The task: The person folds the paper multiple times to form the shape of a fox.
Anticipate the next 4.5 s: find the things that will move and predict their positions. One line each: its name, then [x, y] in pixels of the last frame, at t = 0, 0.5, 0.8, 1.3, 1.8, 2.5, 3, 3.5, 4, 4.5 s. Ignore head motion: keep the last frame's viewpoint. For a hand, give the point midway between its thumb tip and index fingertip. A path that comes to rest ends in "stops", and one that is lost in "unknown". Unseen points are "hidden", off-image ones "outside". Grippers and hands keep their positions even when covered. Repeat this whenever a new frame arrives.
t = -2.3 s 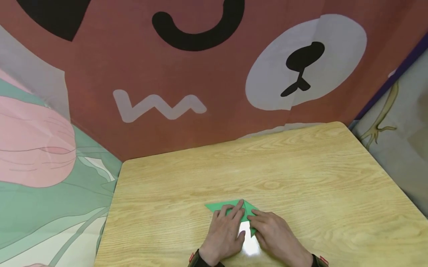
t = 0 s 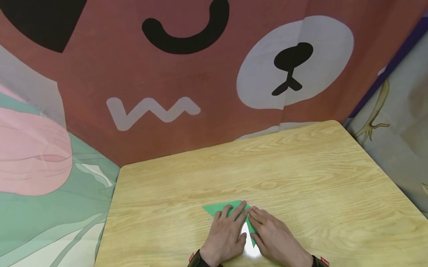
right hand: [251, 226] [250, 223] [247, 217] [248, 216] [252, 217] [253, 217] [257, 219] [262, 222] [269, 229] [271, 229]

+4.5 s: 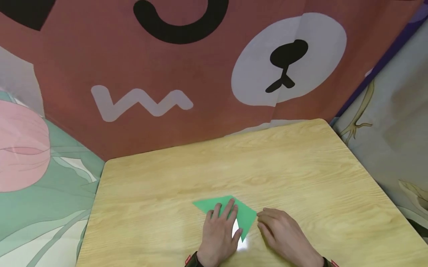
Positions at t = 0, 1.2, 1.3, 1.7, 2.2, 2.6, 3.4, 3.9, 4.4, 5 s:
left hand: [243, 218] [241, 218] [240, 219] [227, 211] [222, 210] [221, 207] [215, 205] [220, 208] [225, 211] [232, 218]
right hand: [261, 224] [234, 214] stops

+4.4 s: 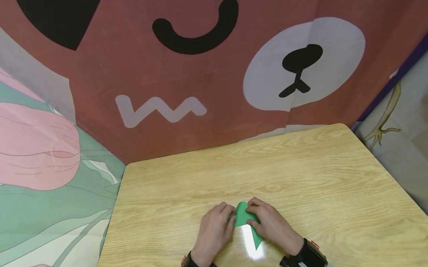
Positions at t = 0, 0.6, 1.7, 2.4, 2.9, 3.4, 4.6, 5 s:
left hand: [238, 216] [245, 224] [250, 229] [251, 232] [251, 233] [252, 237] [255, 246] [254, 245]

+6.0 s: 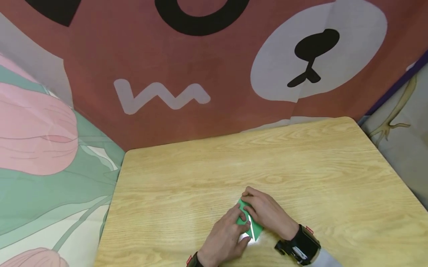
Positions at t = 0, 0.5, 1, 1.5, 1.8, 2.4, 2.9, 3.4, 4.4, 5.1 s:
left hand: [252, 233] [246, 207] [247, 206] [246, 207] [246, 209] [246, 210] [245, 210] [243, 210] [239, 215] [238, 217]

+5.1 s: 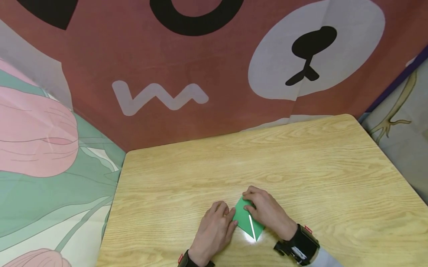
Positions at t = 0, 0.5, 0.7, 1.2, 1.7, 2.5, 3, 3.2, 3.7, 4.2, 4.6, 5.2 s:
left hand: [238, 216] [236, 218] [235, 219] [233, 222] [231, 225] [241, 212] [245, 216] [246, 215] [240, 206] [238, 209] [239, 214] [239, 210]
right hand: [245, 204] [245, 204] [245, 204] [245, 204] [244, 204] [247, 204] [252, 208] [252, 209] [258, 209] [258, 219] [257, 215] [257, 205]

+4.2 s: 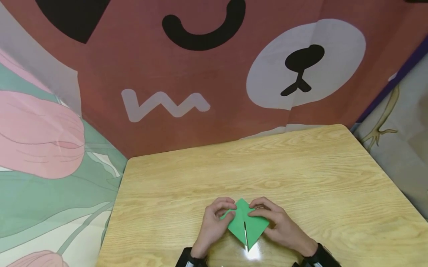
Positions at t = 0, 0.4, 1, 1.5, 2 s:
green folded paper: [245, 222] [245, 213] [246, 211] [246, 215] [247, 217]
right hand: [257, 222] [256, 217] [256, 208] stops

